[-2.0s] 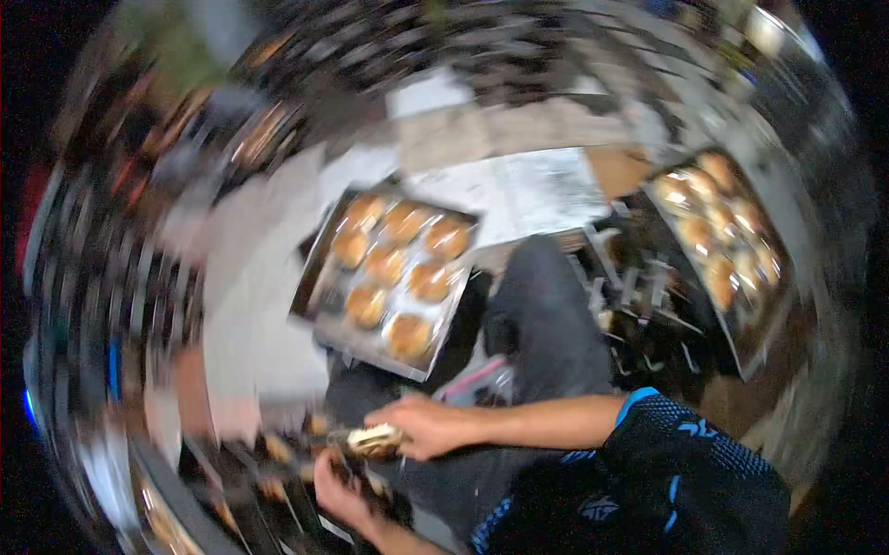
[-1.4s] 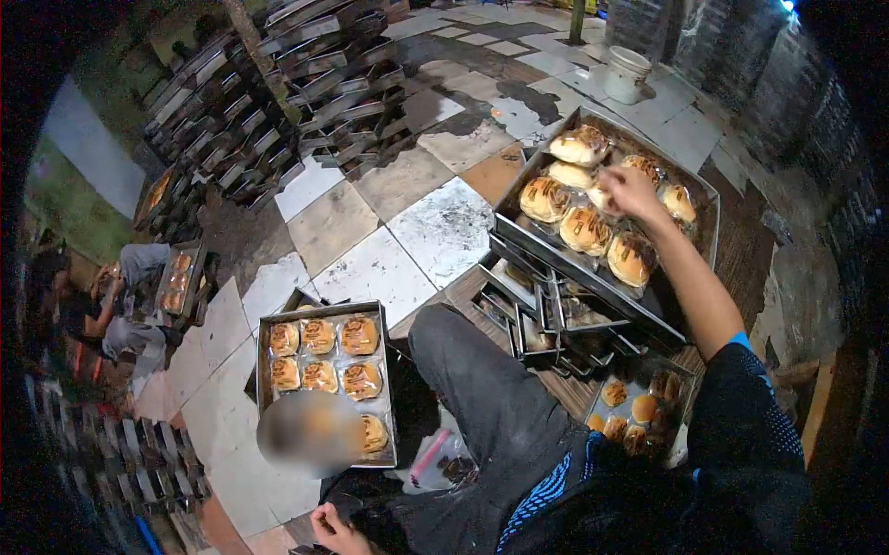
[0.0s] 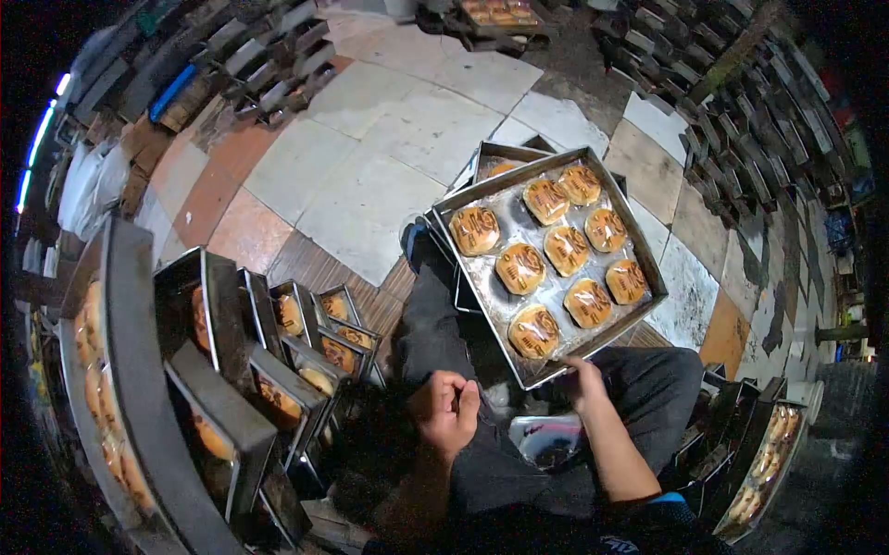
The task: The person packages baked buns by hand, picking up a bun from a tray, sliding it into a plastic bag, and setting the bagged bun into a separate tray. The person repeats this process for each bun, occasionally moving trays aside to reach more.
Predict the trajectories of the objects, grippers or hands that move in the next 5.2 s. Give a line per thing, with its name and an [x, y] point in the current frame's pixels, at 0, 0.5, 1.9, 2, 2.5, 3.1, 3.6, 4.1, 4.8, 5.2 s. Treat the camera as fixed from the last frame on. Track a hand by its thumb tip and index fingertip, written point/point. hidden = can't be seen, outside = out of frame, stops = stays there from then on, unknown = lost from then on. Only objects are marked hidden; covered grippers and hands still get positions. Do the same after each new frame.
metal tray of bagged buns: [550, 264] [591, 300] [107, 385] stops
bun in printed wrapper: [475, 230] [485, 280] hidden hidden hidden hidden hidden hidden hidden hidden
round golden bun: hidden hidden [596, 292] [596, 292] [596, 292] [590, 285] [607, 310] [559, 493] [504, 435] [491, 420]
clear printed plastic bag: hidden hidden hidden hidden [567, 409] [514, 371] [504, 361] [484, 429] [486, 415] [479, 418]
left hand: [471, 381]/[463, 389] [403, 427]/[397, 388] [516, 542]/[488, 526] [550, 438]/[547, 415] [577, 431]/[569, 418] [447, 361]/[444, 360] [452, 352]/[451, 349] [535, 551]/[547, 443] [482, 472]/[523, 414] [460, 448]/[512, 407]
right hand: [568, 362]/[569, 357] [663, 399]/[656, 402] [608, 367]/[615, 346] [618, 386]/[619, 372] [602, 424]/[603, 419] [594, 273]/[599, 275] [622, 314]/[612, 296] [566, 531]/[575, 534] outside [594, 554]/[590, 545]

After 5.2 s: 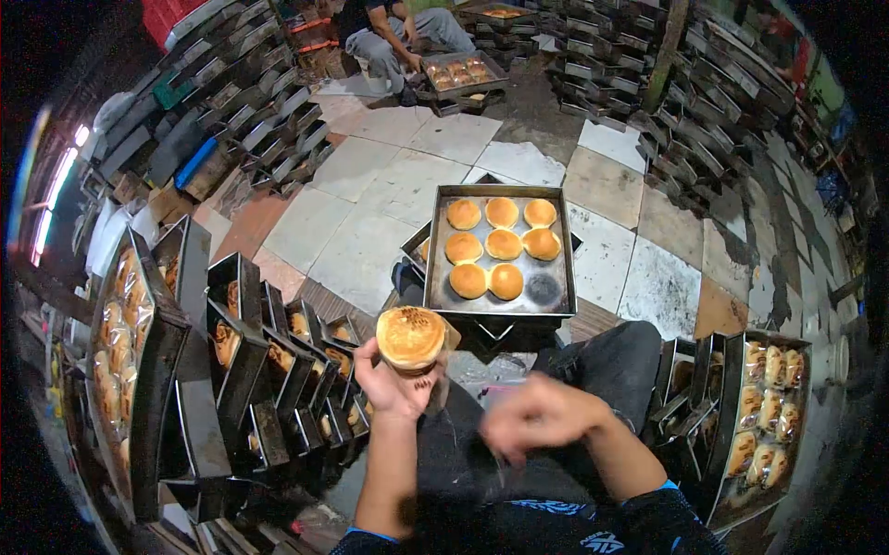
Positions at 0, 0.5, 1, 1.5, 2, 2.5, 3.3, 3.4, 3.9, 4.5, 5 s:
round golden bun: [411, 337] [443, 386] [412, 346] [420, 397] [517, 304] [550, 284] stops
round golden bun: [506, 282] [506, 282] [506, 282] [506, 282] [506, 282] [506, 282] [506, 282] [509, 283] [492, 290] [460, 308] [503, 299]
clear printed plastic bag: [413, 350] [446, 388] [415, 348] [420, 399] [517, 304] [550, 284] stops
clear printed plastic bag: hidden hidden hidden hidden hidden [519, 387] [435, 353] [443, 363] [441, 338] [432, 353] [431, 348]
left hand: [376, 337]/[416, 315] [406, 381]/[400, 376] [393, 352]/[389, 350] [386, 423]/[383, 422] [467, 352]/[460, 344] [519, 383]/[504, 378] [372, 340]/[377, 346] [370, 346]/[377, 350] [378, 315]/[387, 319] [373, 348]/[384, 343] [380, 336]/[386, 337]
right hand: [506, 457]/[503, 449] [469, 357]/[473, 346] [411, 335]/[415, 331] [467, 381]/[473, 387] [526, 287]/[531, 298] [545, 363]/[548, 362] [508, 272]/[517, 280] [514, 262]/[521, 276] [546, 274]/[541, 276] [461, 278]/[487, 300] [524, 297]/[509, 288]

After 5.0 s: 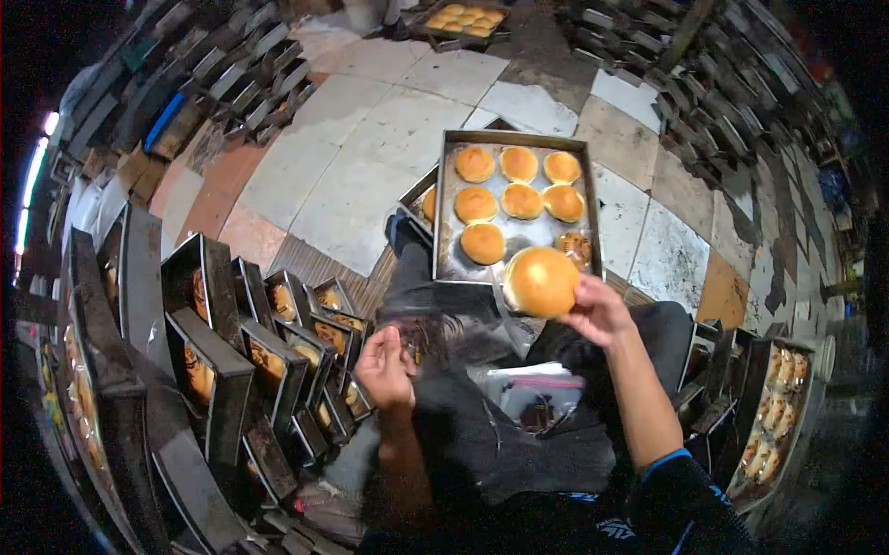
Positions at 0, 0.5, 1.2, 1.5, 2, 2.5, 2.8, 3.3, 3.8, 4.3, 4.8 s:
round golden bun: [540, 282] [494, 387] [441, 328] [473, 333] [510, 398] [438, 356] [435, 327] [426, 392] [535, 246] stops
clear printed plastic bag: [447, 333] [399, 291] [435, 320] [470, 338] [502, 390] [440, 357] [437, 326] [426, 392] [535, 246] stops
clear printed plastic bag: hidden hidden hidden hidden hidden hidden hidden hidden hidden [570, 394] [410, 338]
left hand: [392, 332]/[397, 331] [445, 485]/[428, 340] [417, 365]/[464, 318] [476, 366]/[497, 325] [470, 408]/[473, 374] [402, 394]/[391, 389] [371, 341]/[374, 347] [381, 402]/[375, 399] [529, 370]/[528, 358] [542, 384]/[529, 364] [373, 332]/[377, 330]
right hand: [576, 290]/[554, 274] [543, 470]/[523, 472] outside [529, 502]/[530, 490] [557, 405]/[562, 392] [474, 367]/[480, 360] [464, 281]/[471, 298] [465, 402]/[457, 376] [560, 271]/[562, 277] [604, 356]/[606, 350] [483, 246]/[498, 247]

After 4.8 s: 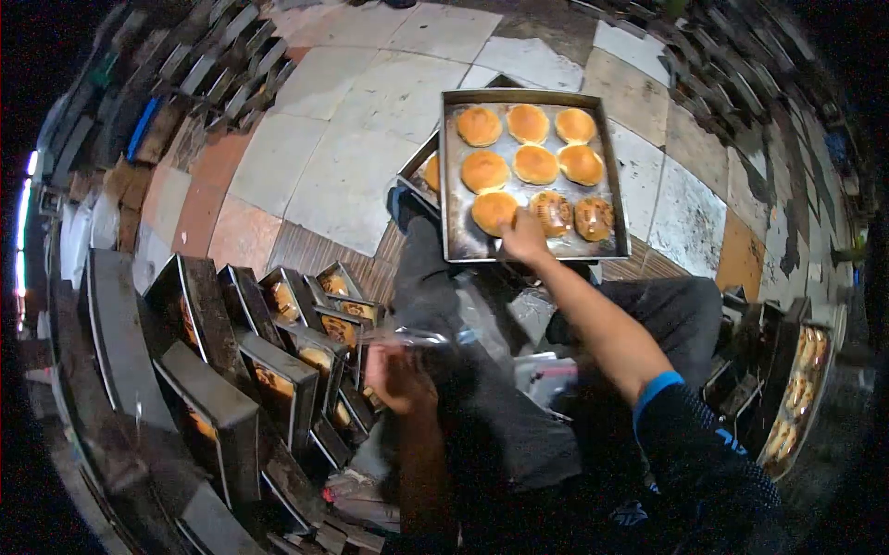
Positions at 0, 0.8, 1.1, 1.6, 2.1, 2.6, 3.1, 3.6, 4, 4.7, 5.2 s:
round golden bun: [495, 212] [536, 352] [503, 424] [520, 525] [531, 479] [428, 353] [459, 345] [509, 423] [459, 347] [446, 379] [491, 221]
clear printed plastic bag: [428, 340] [452, 347] [376, 339] [319, 477] [441, 402] [437, 356] [453, 340] [503, 415] [459, 343] [446, 377] [491, 221]
left hand: [385, 338]/[389, 335] [404, 350]/[402, 344] [401, 474]/[489, 378] outside outside/[483, 536] [394, 455]/[438, 365] [434, 410]/[493, 359] [467, 494]/[457, 486] [434, 387]/[429, 389] [390, 398]/[396, 400] [562, 377]/[564, 362]
right hand: [497, 219]/[513, 218] [577, 381]/[555, 339] [584, 488]/[582, 502] outside outside [556, 510]/[532, 510] [582, 460]/[586, 440] [606, 461]/[618, 455] [483, 368]/[485, 359] [473, 423]/[458, 383] [552, 290]/[555, 295]

